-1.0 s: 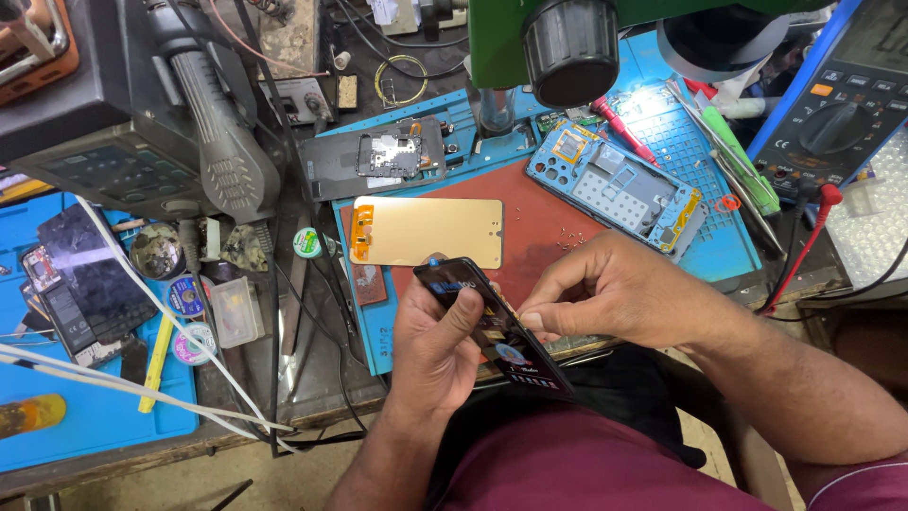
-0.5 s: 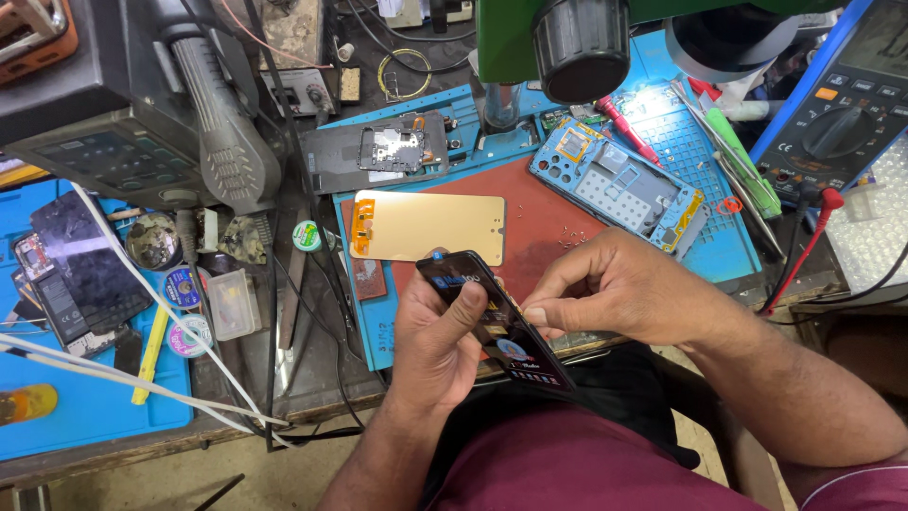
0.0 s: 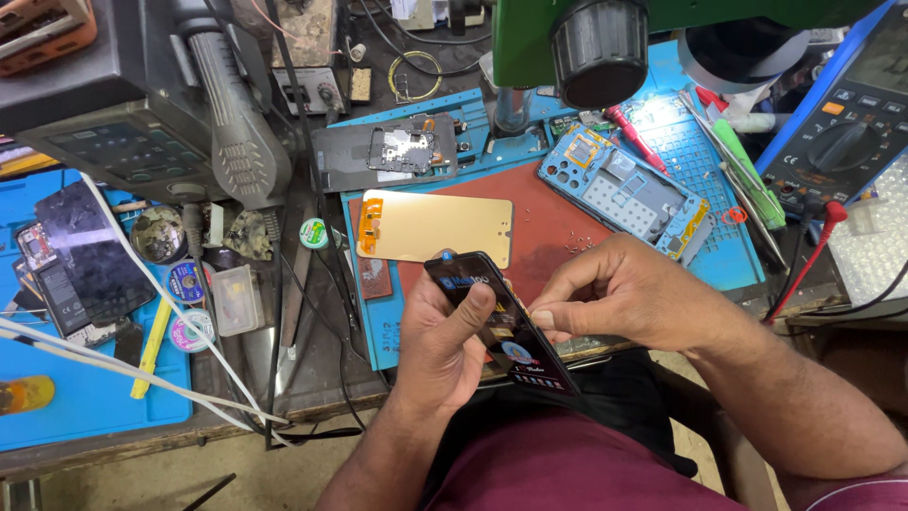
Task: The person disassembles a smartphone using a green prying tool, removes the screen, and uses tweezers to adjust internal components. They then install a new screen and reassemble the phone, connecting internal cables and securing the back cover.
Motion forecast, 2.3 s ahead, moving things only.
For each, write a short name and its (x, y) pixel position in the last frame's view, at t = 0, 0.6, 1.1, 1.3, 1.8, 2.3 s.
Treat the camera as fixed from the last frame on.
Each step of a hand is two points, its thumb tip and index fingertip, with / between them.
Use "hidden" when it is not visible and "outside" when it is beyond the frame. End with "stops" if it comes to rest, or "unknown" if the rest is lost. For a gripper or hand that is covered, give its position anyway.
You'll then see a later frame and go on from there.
black replacement phone screen with printed film: (501, 324) (502, 323) (501, 323) (499, 317) (486, 259) (490, 248)
left hand: (480, 287)/(479, 264) (483, 287)/(480, 263) (483, 286)/(479, 262) (476, 277)/(473, 255) (439, 248)/(455, 210) (460, 270)/(462, 235)
right hand: (547, 319)/(539, 324) (549, 321)/(541, 325) (548, 319)/(541, 324) (552, 323)/(529, 315) (544, 299)/(529, 267) (543, 286)/(529, 256)

